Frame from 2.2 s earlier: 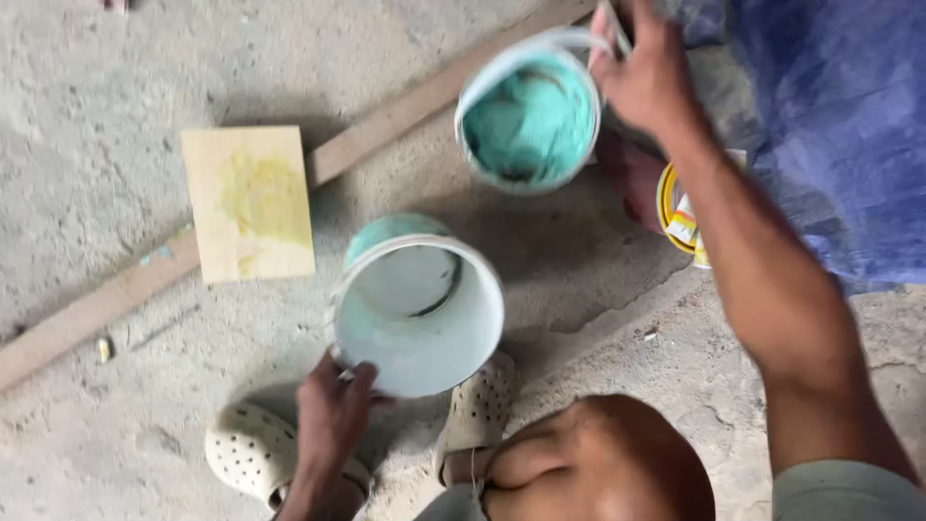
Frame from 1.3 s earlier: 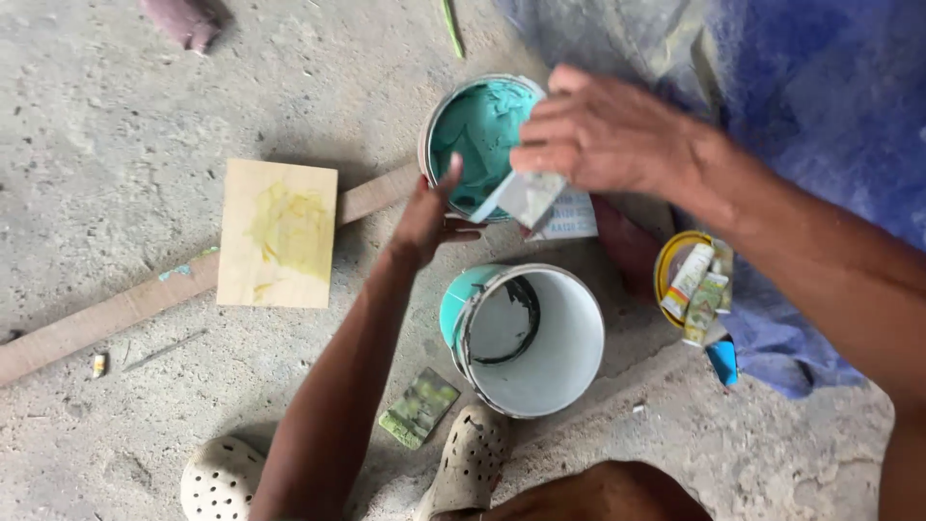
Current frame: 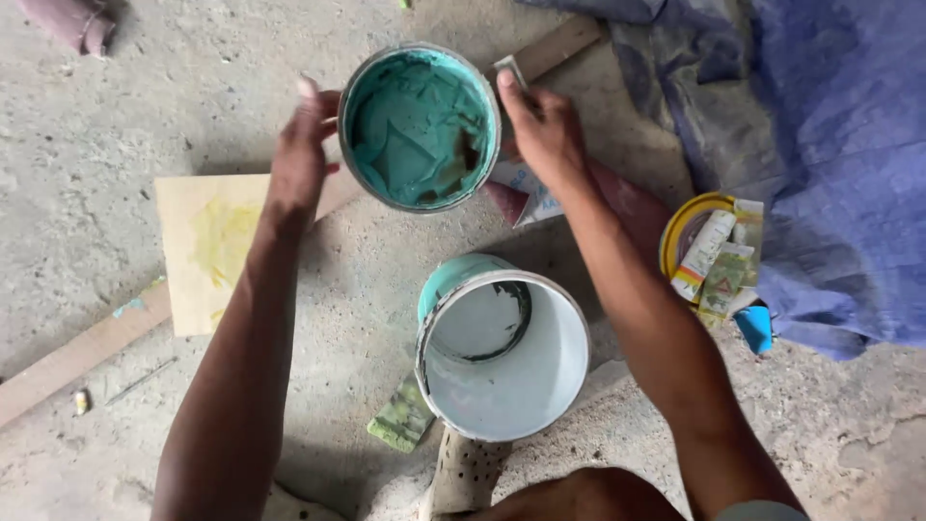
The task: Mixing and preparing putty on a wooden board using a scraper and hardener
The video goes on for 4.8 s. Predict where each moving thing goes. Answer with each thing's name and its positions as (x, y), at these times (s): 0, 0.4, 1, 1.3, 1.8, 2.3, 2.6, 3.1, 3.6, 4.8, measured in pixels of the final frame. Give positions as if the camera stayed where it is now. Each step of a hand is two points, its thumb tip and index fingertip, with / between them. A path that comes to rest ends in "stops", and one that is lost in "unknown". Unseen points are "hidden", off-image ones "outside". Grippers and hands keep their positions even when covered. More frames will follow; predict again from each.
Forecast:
can of turquoise putty: (420, 127) (423, 183) (418, 182) (418, 182) (418, 182) (420, 178) (424, 179) (429, 173) (412, 178) (409, 182)
narrow metal scraper with green grip: (514, 80) (521, 157) (593, 173) (588, 206) (590, 183) (457, 158) (471, 155) (493, 144) (452, 149) (416, 177)
left hand: (298, 93)/(360, 100) (350, 148)/(366, 128) (284, 168)/(332, 156) (290, 155)/(339, 152) (319, 164)/(336, 134) (366, 166)/(375, 136) (365, 162)/(374, 132) (371, 171)/(369, 132) stops
right hand: (508, 84)/(513, 133) (517, 151)/(524, 192) (572, 183)/(627, 157) (574, 222)/(586, 213) (583, 204)/(586, 191) (468, 169)/(457, 155) (484, 164)/(477, 148) (505, 149)/(505, 156) (472, 160)/(449, 140) (450, 171)/(434, 181)

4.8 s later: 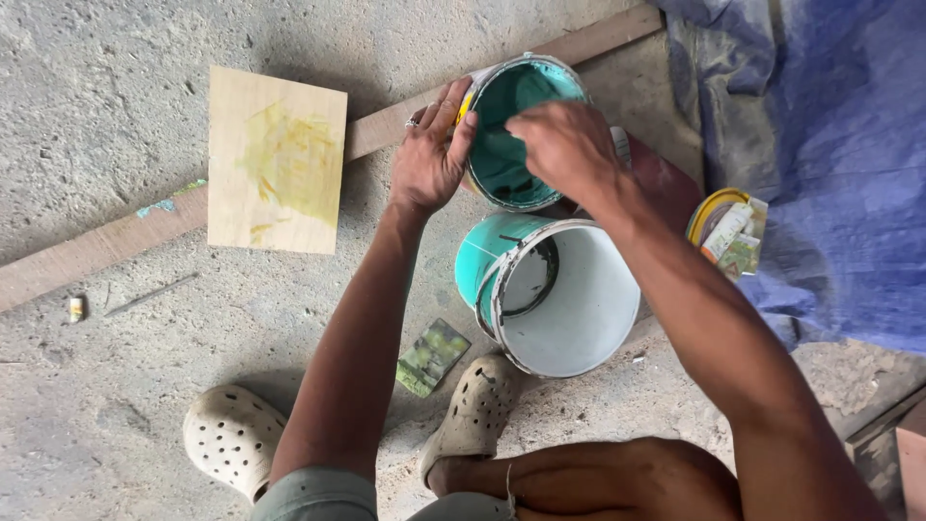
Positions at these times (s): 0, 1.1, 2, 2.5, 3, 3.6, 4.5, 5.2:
narrow metal scraper with green grip: (503, 130) (515, 131) (546, 112) (512, 78) (535, 81) (548, 105) (532, 85) (515, 103)
left hand: (475, 120)/(466, 79) (468, 114)/(461, 78) (464, 115)/(458, 78) (466, 115)/(463, 78) (479, 112)/(476, 74) (476, 113)/(474, 77) (481, 114)/(477, 77) (487, 113)/(486, 76)
right hand: (540, 130)/(520, 138) (537, 128)/(510, 133) (573, 103)/(546, 107) (512, 88)/(520, 102) (543, 87)/(543, 89) (553, 98)/(546, 99) (531, 91)/(525, 103) (526, 94)/(522, 99)

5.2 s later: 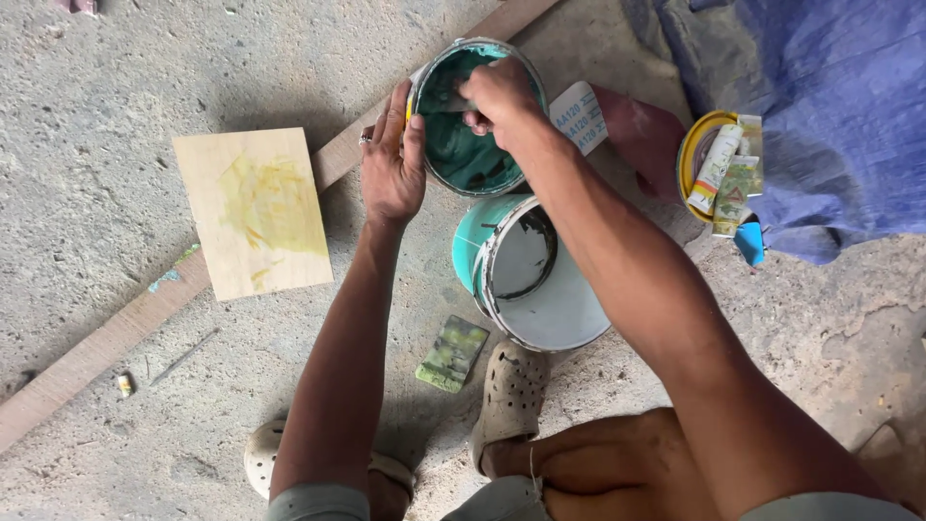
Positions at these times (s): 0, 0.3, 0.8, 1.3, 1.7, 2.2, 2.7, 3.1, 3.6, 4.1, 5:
can of turquoise putty: (475, 117) (478, 113) (449, 116) (449, 116) (449, 116) (449, 116) (449, 116) (449, 116) (468, 122) (427, 135) (441, 112)
narrow metal scraper with green grip: (456, 98) (472, 91) (544, 86) (561, 112) (248, 212) (282, 210) (314, 224) outside (565, 64) (342, 13) outside
left hand: (416, 123)/(410, 84) (413, 118)/(411, 80) outside outside (103, 298)/(118, 293) (231, 260)/(238, 270) (216, 264)/(224, 275) (277, 27)/(255, 35) (491, 32)/(458, 62) (345, 163)/(373, 143) (396, 121)/(366, 73)
right hand: (465, 87)/(461, 93) (483, 90)/(483, 85) (566, 79)/(570, 76) (590, 116)/(588, 98) (284, 225)/(257, 205) (310, 231)/(292, 217) (342, 248)/(341, 254) (546, 24)/outside (578, 86)/(557, 90) (376, 21)/(383, 1) outside

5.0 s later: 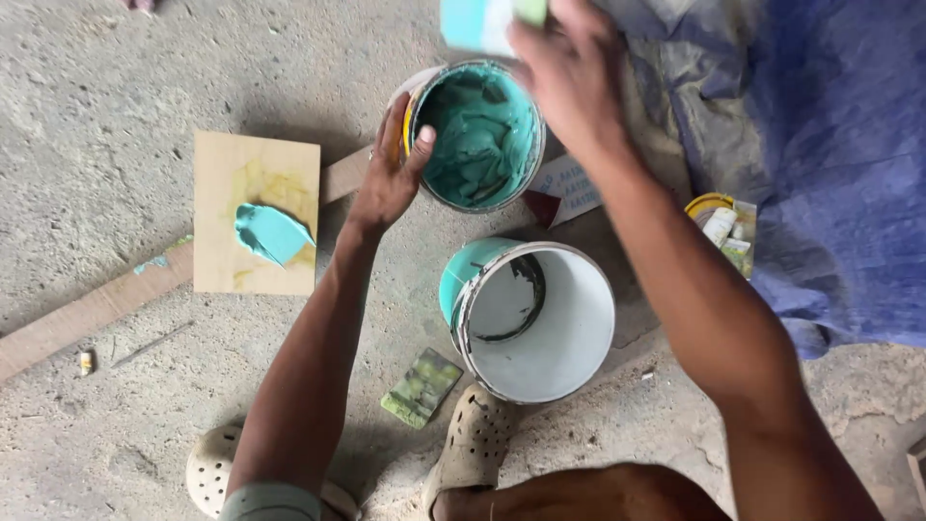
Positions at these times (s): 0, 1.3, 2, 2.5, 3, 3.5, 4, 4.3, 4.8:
narrow metal scraper with green grip: (492, 20) (434, 140) (458, 144) (551, 133) (505, 159) (505, 142) (490, 173) (492, 191) (510, 184)
right hand: (511, 31)/(510, 22) (439, 151)/(446, 163) (469, 157)/(483, 168) (555, 147)/(560, 120) (500, 167)/(508, 142) (531, 159)/(521, 118) (501, 177)/(501, 182) (520, 179)/(521, 193) (532, 191)/(513, 183)

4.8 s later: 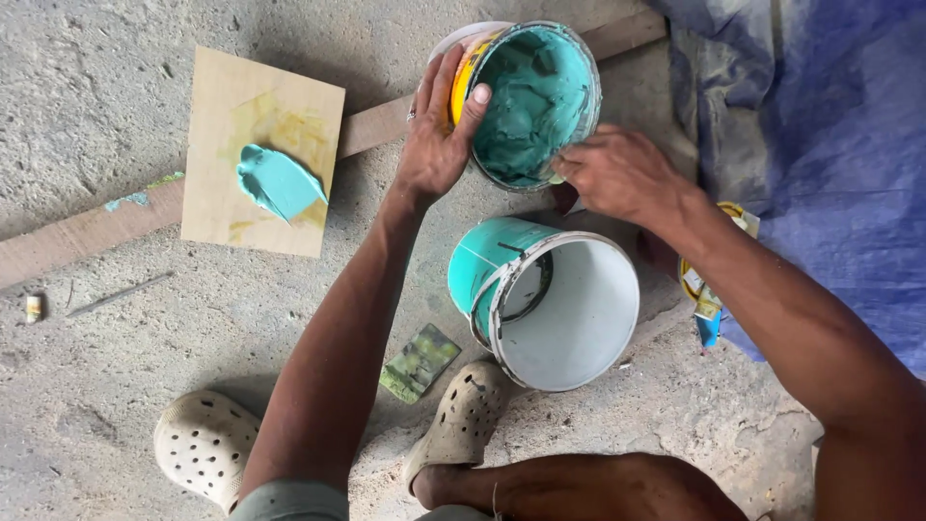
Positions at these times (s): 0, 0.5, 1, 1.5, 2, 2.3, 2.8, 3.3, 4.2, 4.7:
teal bucket with white interior: (546, 304) (546, 304) (546, 304) (546, 304) (546, 304) (546, 304) (546, 304) (546, 304) (546, 304) (599, 288)
narrow metal scraper with green grip: (554, 164) (575, 120) (577, 94) (588, 94) (555, 125) (551, 138) (540, 144) (601, 129) (763, 158) (783, 161)
left hand: (483, 99)/(460, 47) (483, 96)/(458, 46) (486, 91)/(464, 41) (485, 92)/(463, 47) (479, 97)/(463, 52) (412, 128)/(390, 88) (458, 265)/(447, 244) (464, 227)/(452, 216) (538, 259)/(514, 233) (585, 281)/(559, 248)
right hand: (577, 174)/(557, 162) (589, 166)/(595, 166) (648, 83)/(601, 71) (612, 112)/(616, 103) (589, 147)/(596, 153) (570, 156)/(584, 159) (569, 175)/(574, 162) (611, 155)/(606, 190) (759, 201)/(753, 199) (775, 210)/(767, 205)

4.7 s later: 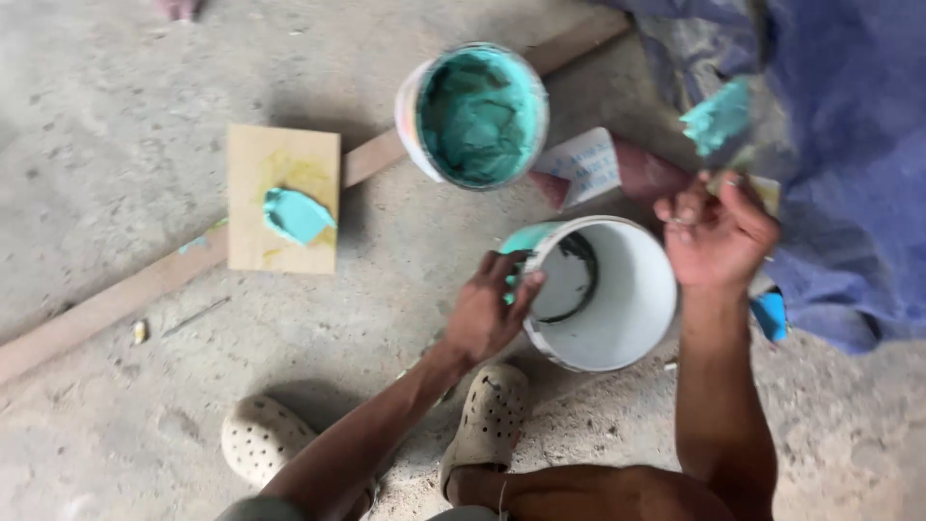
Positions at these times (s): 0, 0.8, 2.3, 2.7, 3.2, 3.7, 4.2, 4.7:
teal bucket with white interior: (590, 292) (531, 280) stops
narrow metal scraper with green grip: (721, 133) outside (648, 93) (589, 86) (412, 176) (265, 250) (274, 273) (288, 264)
wide green-stained scraper: (435, 377) (435, 377) (435, 377) (435, 377) (435, 377) (430, 369) (479, 346) (306, 292)
yellow lid with hardener tubes: (736, 239) (736, 239) (475, 139) (475, 136) (446, 107) stops
left hand: (536, 277)/(528, 253) (697, 209)/(680, 206) (418, 149)/(410, 151) (427, 154)/(407, 162) (191, 205)/(244, 184) (249, 270)/(263, 265) (258, 289)/(272, 281) (287, 288)/(295, 278)
right hand: (729, 184)/(716, 179) outside (665, 140)/(648, 129) (611, 131)/(591, 126) (225, 192)/(221, 184) (405, 383)/(435, 316) (463, 351)/(477, 359) (313, 319)/(280, 281)

